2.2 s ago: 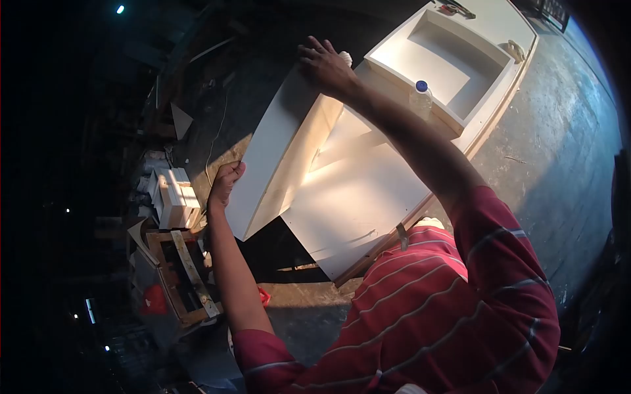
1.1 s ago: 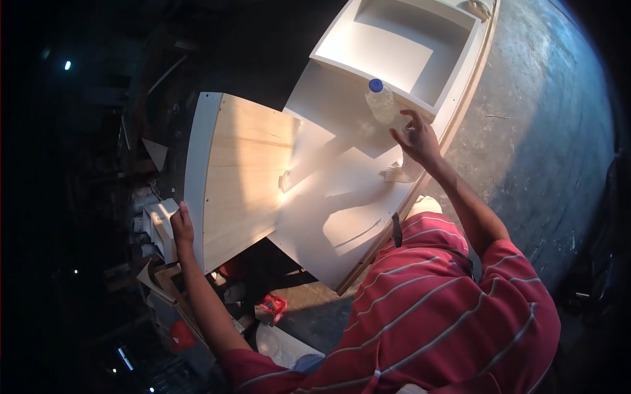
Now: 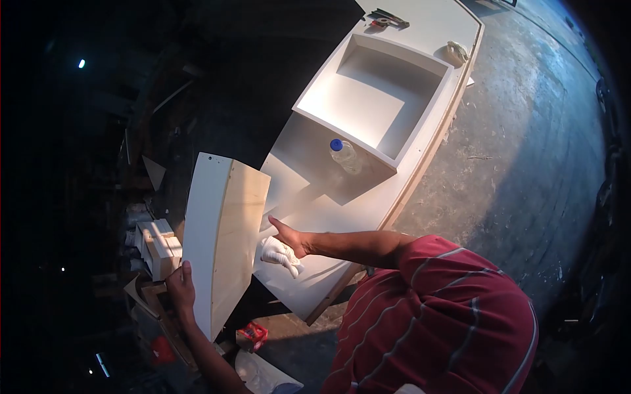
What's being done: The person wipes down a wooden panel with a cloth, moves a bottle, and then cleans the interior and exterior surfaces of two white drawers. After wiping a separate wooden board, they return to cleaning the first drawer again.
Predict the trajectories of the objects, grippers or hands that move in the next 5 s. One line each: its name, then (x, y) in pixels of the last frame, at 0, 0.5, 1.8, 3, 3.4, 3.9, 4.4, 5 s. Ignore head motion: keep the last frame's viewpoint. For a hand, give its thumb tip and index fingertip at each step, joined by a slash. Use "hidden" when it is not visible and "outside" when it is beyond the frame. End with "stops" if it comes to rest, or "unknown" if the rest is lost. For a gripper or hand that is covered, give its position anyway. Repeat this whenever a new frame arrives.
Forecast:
white drawer with plywood bottom: (225, 239) (282, 351) (440, 38) (372, 80) (371, 81) (369, 84) (360, 77) (360, 87)
white bunched cloth: (279, 254) (353, 278) hidden hidden hidden hidden hidden hidden
left hand: (185, 260)/(187, 274) outside (417, 71)/(408, 74) (350, 131)/(343, 134) (350, 137)/(346, 139) (342, 143)/(326, 151) (333, 136)/(321, 143) (328, 154)/(319, 159)
right hand: (270, 213)/(255, 245) (290, 260)/(312, 266) (486, 1)/(478, 6) (405, 40)/(403, 40) (401, 39)/(400, 40) (400, 41)/(394, 45) (388, 29)/(390, 38) (389, 36)/(392, 40)

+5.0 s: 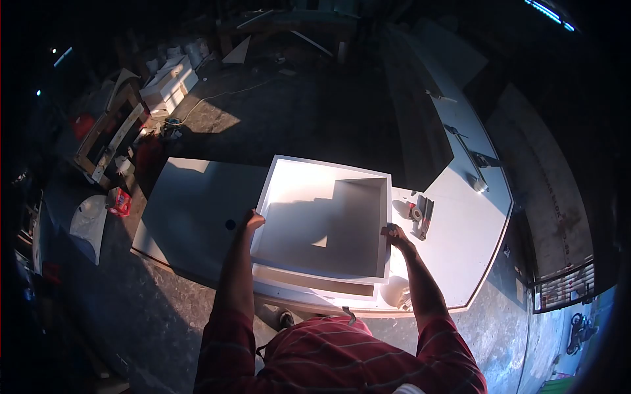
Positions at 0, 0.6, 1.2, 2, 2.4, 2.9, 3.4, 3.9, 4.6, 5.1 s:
white bunched cloth: hidden hidden hidden (225, 303) (167, 316) (138, 329) (129, 332) (108, 335) (91, 299) (85, 263)
beige crumpled rag: (399, 294) (399, 294) (399, 294) (399, 294) (399, 294) (408, 291) (240, 295) (207, 248) (181, 194) (220, 163)
left hand: (258, 215)/(252, 209) (261, 221)/(258, 214) (265, 213)/(255, 198) (218, 317)/(216, 287) (161, 319)/(165, 309) (127, 325)/(130, 321) (127, 328)/(125, 324) (100, 333)/(103, 330) (84, 296)/(88, 294) (80, 259)/(83, 259)
right hand: (382, 228)/(382, 231) (381, 225)/(382, 229) (385, 222)/(382, 222) (230, 303)/(221, 277) (258, 316)/(254, 312) (407, 292)/(416, 283) (240, 298)/(246, 286) (192, 253)/(196, 241) (182, 198)/(180, 188) (209, 169)/(212, 163)

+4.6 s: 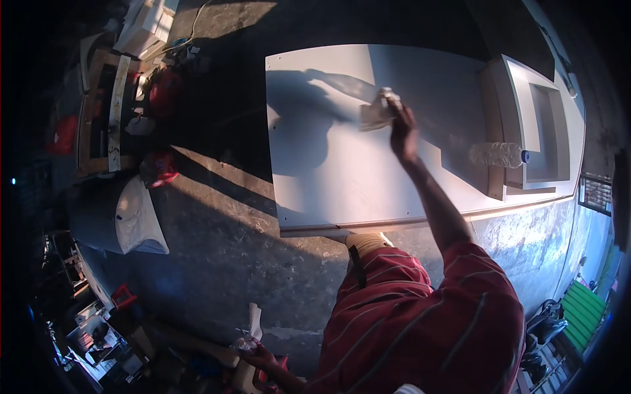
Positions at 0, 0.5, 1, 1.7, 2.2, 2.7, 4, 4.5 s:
white bunched cloth: (247, 341) (211, 311) (191, 292) (193, 292) (190, 320) (199, 329) (255, 114) (252, 145)
beige crumpled rag: (381, 108) (382, 44) (388, 71) (230, 137) (430, 131) (291, 94) (363, 51) (381, 59)
left hand: (238, 347)/(237, 338) (202, 315)/(201, 307) (183, 295)/(183, 287) (184, 295)/(185, 284) (184, 325)/(183, 315) (194, 336)/(191, 326) (251, 117)/(252, 107) (248, 152)/(250, 136)
right hand: (397, 117)/(390, 99) (372, 56)/(369, 48) (392, 80)/(396, 66) (241, 134)/(239, 128) (413, 120)/(422, 110) (309, 98)/(307, 84) (359, 49)/(361, 49) (379, 68)/(379, 52)

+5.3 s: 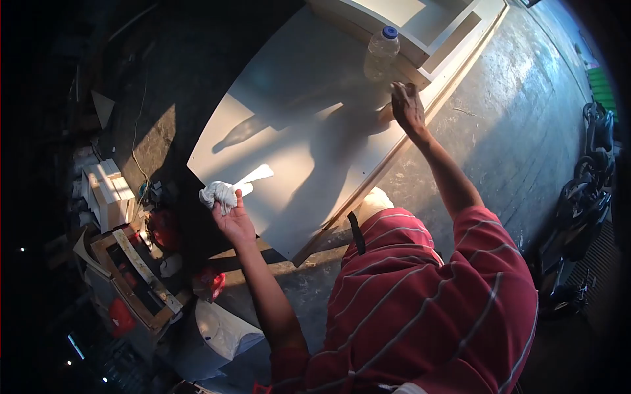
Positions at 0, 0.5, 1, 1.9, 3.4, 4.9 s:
white bunched cloth: (220, 195) (221, 330) (256, 358) (343, 340) (342, 338) (253, 375)
beige crumpled rag: (392, 106) (257, 249) (467, 116) outside outside hidden
left hand: (214, 202)/(214, 189) (224, 347)/(210, 331) (258, 367)/(247, 357) (341, 350)/(331, 341) (343, 345)/(332, 337) (250, 374)/(248, 373)
right hand: (395, 93)/(395, 80) (268, 252)/(257, 245) (483, 116)/(479, 116) (452, 46)/(447, 22) (451, 39)/(450, 19) (220, 273)/(222, 272)

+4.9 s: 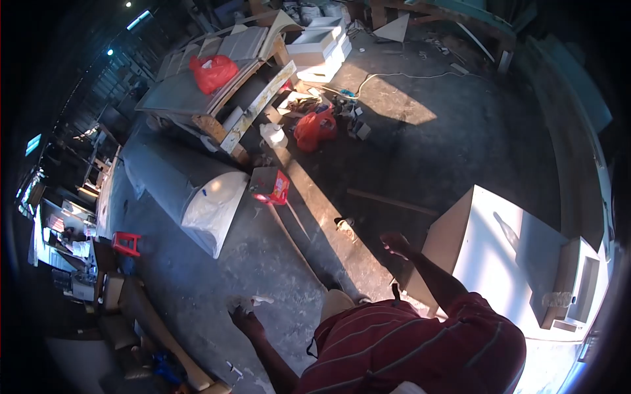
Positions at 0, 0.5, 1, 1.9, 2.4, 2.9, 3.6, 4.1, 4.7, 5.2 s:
white bunched cloth: (241, 305) (284, 117) (340, 65) (344, 26) (335, 31) (327, 25) (337, 18) (336, 17) (339, 15) (343, 15)
left hand: (243, 302)/(237, 296) (288, 123)/(285, 116) (340, 66)/(338, 63) (345, 26)/(343, 26) (336, 30)/(333, 31) (329, 24)/(326, 26) (337, 16)/(336, 20) (336, 15)/(335, 18) (339, 14)/(338, 17) (343, 14)/(341, 16)
right hand: (383, 237)/(382, 239) (424, 277)/(423, 278) (442, 159)/(444, 162) (436, 74)/(441, 79) (384, 22)/(387, 25) (356, 20)/(359, 25) (339, 28)/(340, 30) stops

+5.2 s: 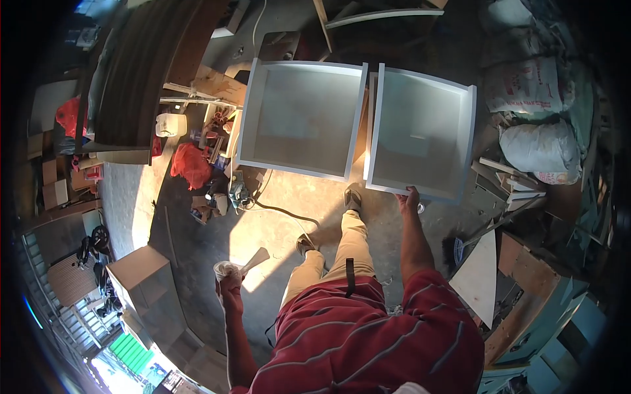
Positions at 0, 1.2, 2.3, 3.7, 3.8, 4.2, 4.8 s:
white bunched cloth: (228, 271) (267, 186) (233, 273) hidden hidden (89, 268) hidden
wide white drawer with front panel: (304, 118) (303, 118) (255, 213) (130, 273) (125, 270) (98, 257) (83, 231)
left hand: (227, 274)/(224, 264) (264, 190)/(266, 186) (227, 274)/(232, 268) (120, 286)/(121, 286) (112, 279)/(113, 279) (85, 255)/(84, 253) (75, 234)/(73, 232)
right hand: (408, 183)/(406, 178) (313, 162)/(309, 158) (296, 251)/(295, 244) (134, 258)/(140, 263) (129, 258)/(135, 263) (101, 256)/(105, 252) (85, 242)/(85, 238)

